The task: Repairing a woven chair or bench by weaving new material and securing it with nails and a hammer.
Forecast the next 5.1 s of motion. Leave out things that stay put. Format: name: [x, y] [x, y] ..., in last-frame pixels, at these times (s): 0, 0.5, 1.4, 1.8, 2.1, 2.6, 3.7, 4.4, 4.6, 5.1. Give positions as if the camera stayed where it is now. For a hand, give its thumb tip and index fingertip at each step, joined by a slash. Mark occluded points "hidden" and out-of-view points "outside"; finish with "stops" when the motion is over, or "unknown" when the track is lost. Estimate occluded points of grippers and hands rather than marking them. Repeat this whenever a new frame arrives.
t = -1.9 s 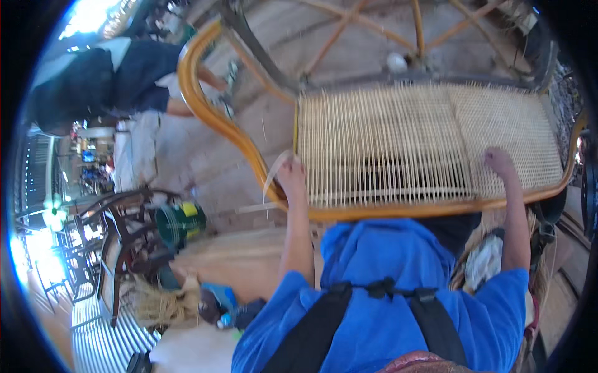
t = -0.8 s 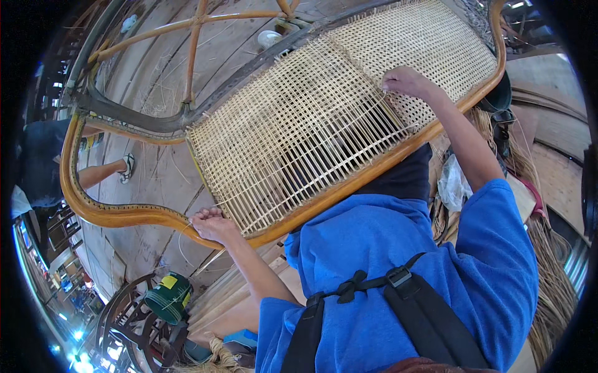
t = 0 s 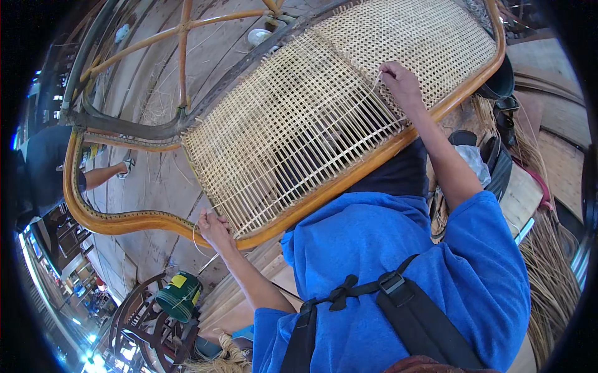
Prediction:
left hand: [211, 211]/[207, 209] [211, 212]/[209, 210] [220, 203]/[218, 203] [218, 205]/[218, 203] [207, 200]/[221, 200] [197, 207]/[208, 214] [208, 195]/[222, 191] [206, 206]/[218, 208] [206, 202]/[218, 202] [208, 203]/[219, 208]
right hand: [382, 74]/[381, 69] [379, 79]/[377, 75] [378, 78]/[380, 76] [383, 80]/[384, 76] [384, 84]/[387, 79] [380, 85]/[385, 80] [400, 64]/[400, 64] [394, 72]/[397, 71] stops

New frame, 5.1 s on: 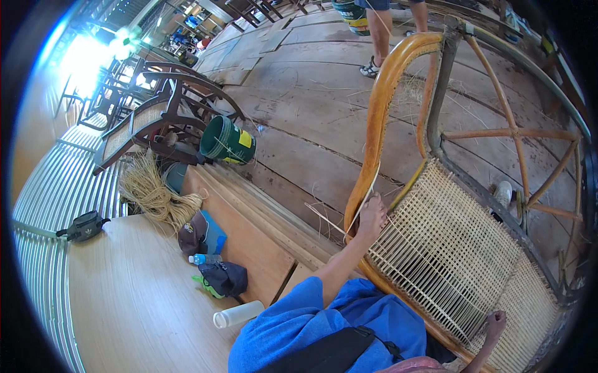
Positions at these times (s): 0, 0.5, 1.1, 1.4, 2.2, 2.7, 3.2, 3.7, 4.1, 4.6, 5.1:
thin rattan cane strand: [407, 239] [409, 243] [412, 245] [412, 246] [410, 248] [394, 214] [437, 248] [430, 259] [430, 262] [430, 262] [437, 268]
knife with black wrapped handle: hidden hidden hidden hidden hidden hidden [395, 371] [433, 368] [469, 360] [496, 335] [485, 317]
left hand: [380, 194]/[379, 208] [385, 196]/[385, 208] [376, 185]/[372, 197] [375, 188]/[371, 201] [365, 188]/[361, 201] [369, 207]/[363, 211] [434, 313]/[432, 307] [456, 318]/[455, 310] [482, 307]/[486, 301] [484, 304]/[483, 298] [488, 306]/[487, 301]
right hand: [492, 315]/[493, 317] [492, 316]/[493, 319] [490, 308]/[491, 309] [492, 308]/[492, 309] [490, 308]/[492, 311] outside [386, 372]/[389, 372] [390, 372]/[394, 372] [467, 362]/[464, 361] [487, 320]/[485, 319] [488, 321]/[487, 323]

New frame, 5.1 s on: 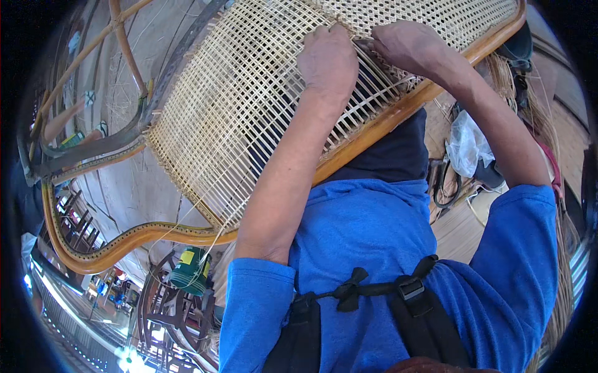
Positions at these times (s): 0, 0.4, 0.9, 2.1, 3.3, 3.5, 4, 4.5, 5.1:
thin rattan cane strand: [248, 149] [248, 146] [235, 156] [254, 145] [250, 155] stops
knife with black wrapped handle: [372, 44] [428, 46] [400, 2] [376, 56] [379, 62] [349, 33] [387, 76] [275, 64] [283, 38]
small metal hammer: [434, 175] [434, 175] [434, 175] [434, 175] [434, 175] [434, 175] [434, 175] [445, 168] [417, 66]
left hand: [348, 39]/[340, 39] [359, 54]/[351, 41] [372, 96]/[350, 69] [334, 50]/[326, 52] [361, 104]/[331, 75] [361, 104]/[329, 75] [396, 107]/[379, 73] [297, 56]/[289, 47] [303, 17]/[303, 24]
right hand: [380, 41]/[388, 39] [398, 16]/[404, 23] [382, 15]/[382, 2] [370, 54]/[388, 64] [375, 55]/[376, 51] [358, 35]/[361, 30] [448, 110]/[444, 105] [431, 177]/[434, 171] [438, 88]/[432, 74]

